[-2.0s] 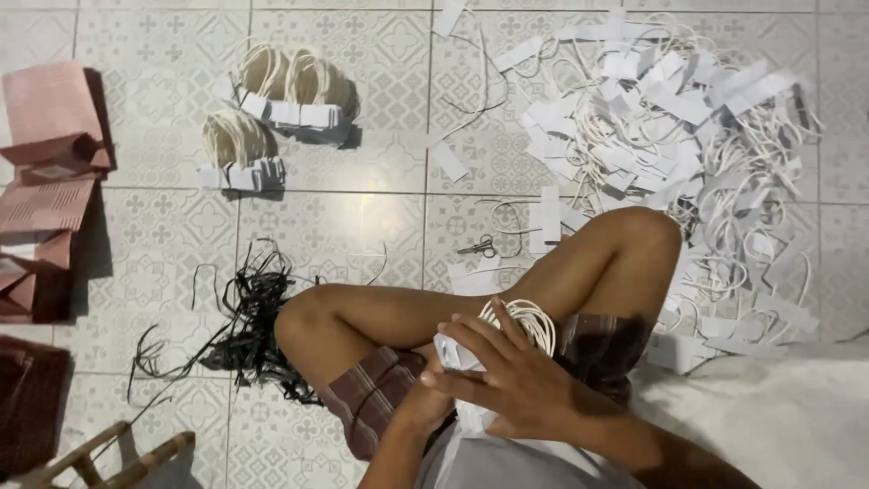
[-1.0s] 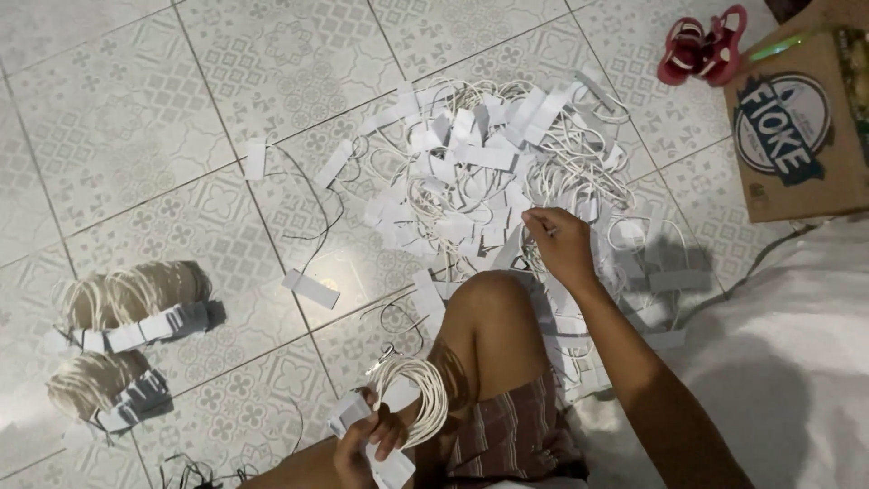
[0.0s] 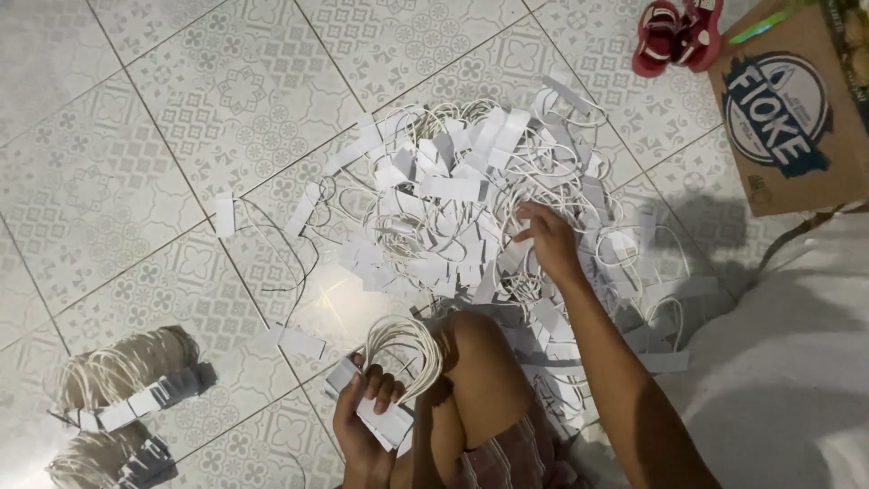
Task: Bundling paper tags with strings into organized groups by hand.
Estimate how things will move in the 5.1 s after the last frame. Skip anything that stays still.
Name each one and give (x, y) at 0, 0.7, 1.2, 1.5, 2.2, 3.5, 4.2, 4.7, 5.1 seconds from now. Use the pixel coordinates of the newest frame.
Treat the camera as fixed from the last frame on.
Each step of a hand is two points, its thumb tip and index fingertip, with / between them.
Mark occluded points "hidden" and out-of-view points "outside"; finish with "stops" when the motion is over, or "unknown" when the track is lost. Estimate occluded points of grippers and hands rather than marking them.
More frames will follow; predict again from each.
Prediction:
bundle of white paper tags with string loops: (387, 380) (391, 374) (370, 413) (348, 424) outside outside outside outside outside
single white paper tag with string loop: hidden (503, 250) (458, 351) (411, 435) outside hidden hidden hidden hidden
left hand: (359, 377)/(360, 358) (374, 377)/(370, 354) (448, 448)/(381, 417) (392, 456)/(372, 421) outside outside outside outside outside
right hand: (533, 226)/(521, 206) (495, 251)/(500, 245) (457, 338)/(463, 327) (415, 424)/(413, 411) (403, 488)/(402, 487) outside outside unknown

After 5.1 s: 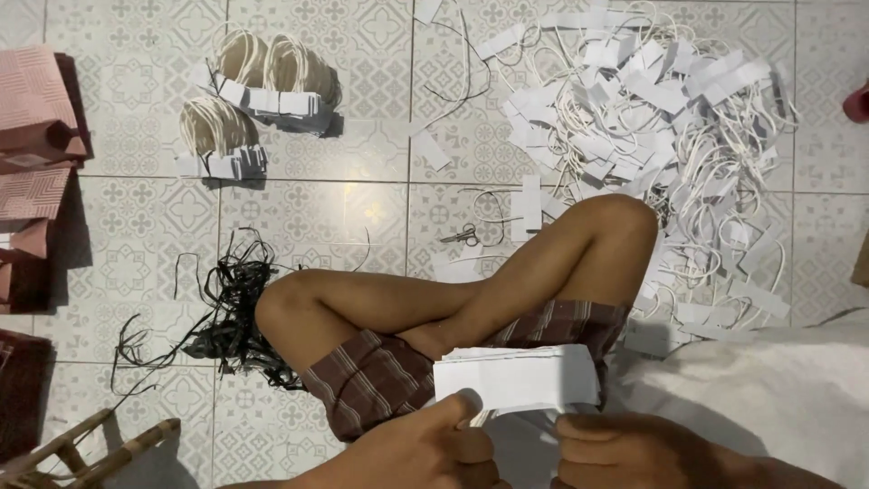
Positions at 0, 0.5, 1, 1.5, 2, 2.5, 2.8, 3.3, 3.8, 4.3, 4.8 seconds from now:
bundle of white paper tags with string loops: (516, 383) (513, 378) (526, 374) (513, 360) (515, 347) (529, 308) (509, 318) (491, 339) (489, 365) (490, 366) (474, 328)
left hand: (468, 485)/(462, 484) (471, 452)/(478, 451) (485, 459)/(484, 454) (502, 442)/(476, 433) (417, 412)/(429, 315) (428, 384)/(425, 280) (483, 345)/(487, 306) (467, 377)/(496, 327) (456, 430)/(494, 381) (474, 457)/(502, 415) (469, 372)/(496, 333)
right hand: (574, 441)/(569, 452) (561, 454)/(546, 448) (560, 441)/(569, 450) (548, 440)/(557, 437) (578, 366)/(552, 365) (615, 325)/(590, 368) (600, 338)/(575, 381) (588, 326)/(581, 379) (572, 321)/(576, 377) (571, 329)/(582, 370) (574, 350)/(590, 264)

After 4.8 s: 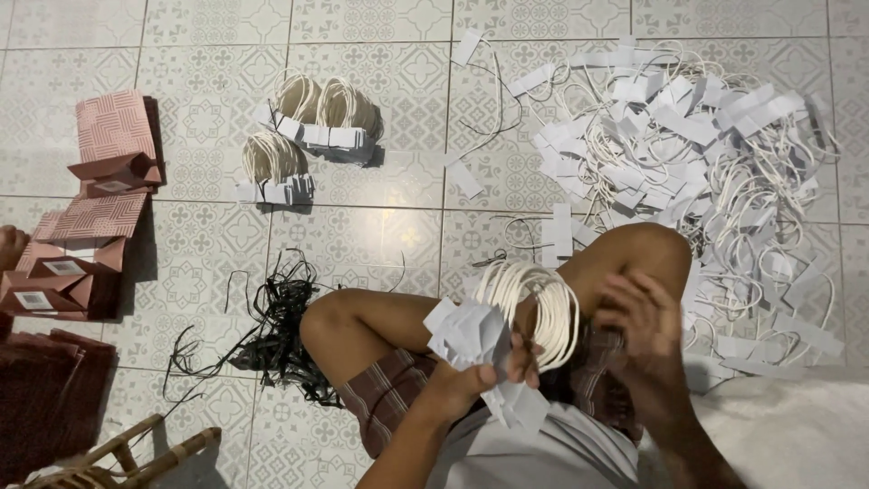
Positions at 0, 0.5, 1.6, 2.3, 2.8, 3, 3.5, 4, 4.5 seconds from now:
bundle of white paper tags with string loops: (502, 337) (529, 365) (517, 355) (552, 339) (554, 327) (559, 314) (545, 312) (540, 315) (528, 310)
small bunch of white tags with strings: hidden hidden hidden hidden hidden hidden (682, 267) (693, 254) (735, 261)
left hand: (497, 377)/(524, 344) (539, 413)/(555, 379) (508, 388)/(516, 359) (541, 384)/(552, 360) (541, 350)/(558, 330) (549, 330)/(558, 315) (536, 315)/(539, 305) (533, 318)/(535, 308) (521, 314)/(522, 304)
right hand: (601, 366)/(618, 285) (527, 405)/(515, 384) (516, 408)/(489, 365) (540, 397)/(540, 343) (642, 327)/(647, 285) (685, 285)/(702, 274) (653, 268)/(682, 264) (690, 266)/(703, 259) (773, 265)/(785, 247)

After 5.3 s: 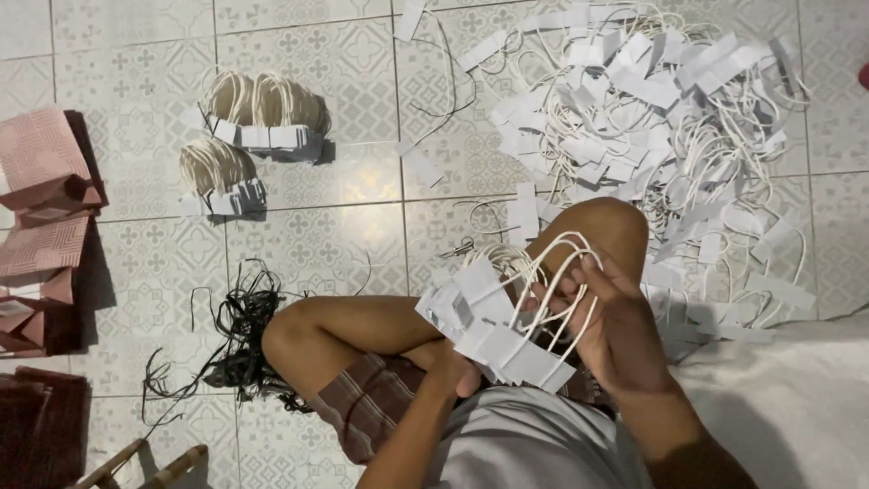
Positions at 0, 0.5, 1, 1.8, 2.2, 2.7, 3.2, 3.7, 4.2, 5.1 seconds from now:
bundle of white paper tags with string loops: (468, 296) (439, 311) (404, 326) (423, 328) (432, 316) (442, 322) (443, 319) (452, 348) (457, 346) (412, 306)
small bunch of white tags with strings: (536, 323) (498, 332) (461, 349) (450, 339) (454, 314) (466, 316) hidden hidden hidden hidden
left hand: (490, 361)/(487, 312) (457, 355)/(464, 315) (426, 368)/(431, 323) (442, 381)/(437, 318) (460, 378)/(456, 344) (454, 370)/(463, 335) (461, 370)/(463, 318) (471, 375)/(473, 314) (478, 385)/(491, 327) (391, 297)/(421, 292)
right hand: (590, 256)/(575, 248) (513, 303)/(539, 242) (442, 397)/(480, 337) (464, 404)/(457, 350) (459, 388)/(460, 322) (463, 380)/(452, 328) (465, 393)/(440, 345) (482, 427)/(428, 345) (493, 403)/(403, 358) (438, 367)/(433, 338)

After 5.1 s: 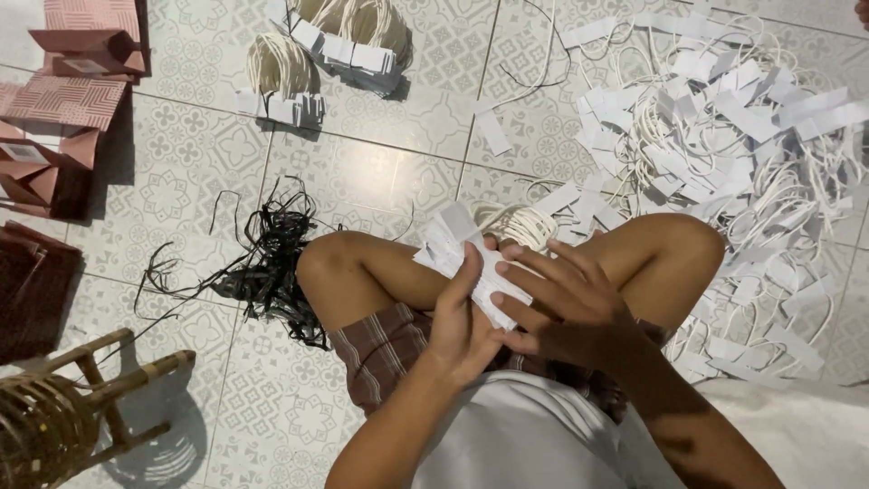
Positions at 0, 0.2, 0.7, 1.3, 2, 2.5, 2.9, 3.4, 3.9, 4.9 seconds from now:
bundle of white paper tags with string loops: (483, 261) (484, 261) (486, 272) (454, 294) (440, 275) (374, 260) (382, 265) (382, 283) (391, 291) (426, 270)
single white paper tag with string loop: hidden hidden hidden hidden hidden hidden (499, 272) (488, 251) (525, 203) (484, 299)
left hand: (465, 247)/(494, 250) (478, 246)/(492, 252) (481, 267)/(490, 273) (443, 286)/(460, 299) (427, 286)/(433, 283) (360, 261)/(362, 260) (372, 266)/(373, 267) (374, 278)/(375, 278) (384, 288)/(385, 290) (461, 299)/(446, 278)
right hand: (492, 328)/(498, 298) (495, 316)/(493, 313) (500, 337)/(493, 333) (464, 357)/(459, 341) (452, 338)/(451, 329) (517, 273)/(520, 269) (524, 269)/(528, 269) (523, 245)/(524, 246) (537, 208)/(534, 201) (545, 278)/(545, 254)

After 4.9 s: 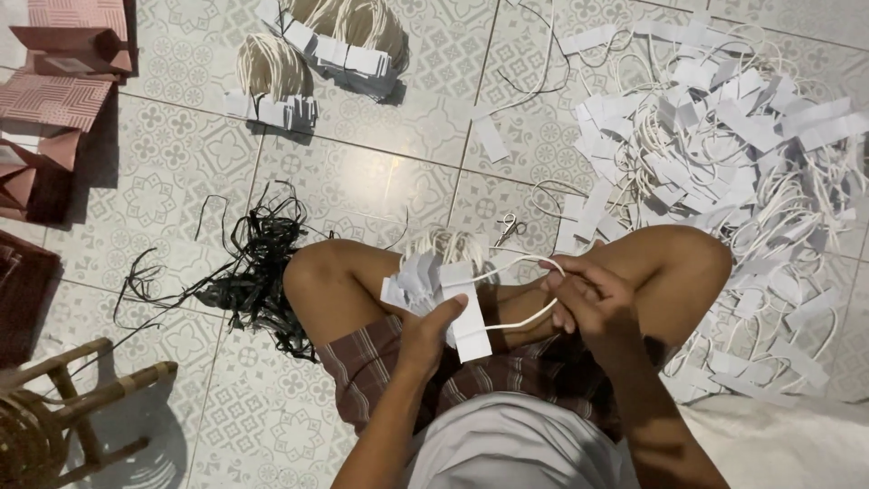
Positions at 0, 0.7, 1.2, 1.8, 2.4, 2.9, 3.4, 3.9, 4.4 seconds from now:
bundle of white paper tags with string loops: (432, 274) (436, 279) (434, 275) (461, 296) (460, 290) (434, 278) (456, 293) (445, 287) (455, 289)
single white paper tag with string loop: (492, 304) (481, 322) (476, 319) (489, 339) (489, 332) (459, 314) (490, 319) (476, 311) (502, 314)
left hand: (469, 304)/(451, 281) (461, 317)/(451, 293) (462, 315)/(452, 295) (469, 331)/(490, 314) (481, 333)/(480, 307) (445, 318)/(451, 295) (467, 337)/(474, 294) (453, 329)/(464, 286) (457, 311)/(474, 283)
right hand: (554, 283)/(554, 258) (505, 352)/(510, 271) (510, 324)/(510, 305) (529, 307)/(524, 298) (508, 297)/(519, 292) (512, 321)/(516, 289) (517, 318)/(513, 310) (518, 330)/(514, 319) (565, 285)/(564, 261)

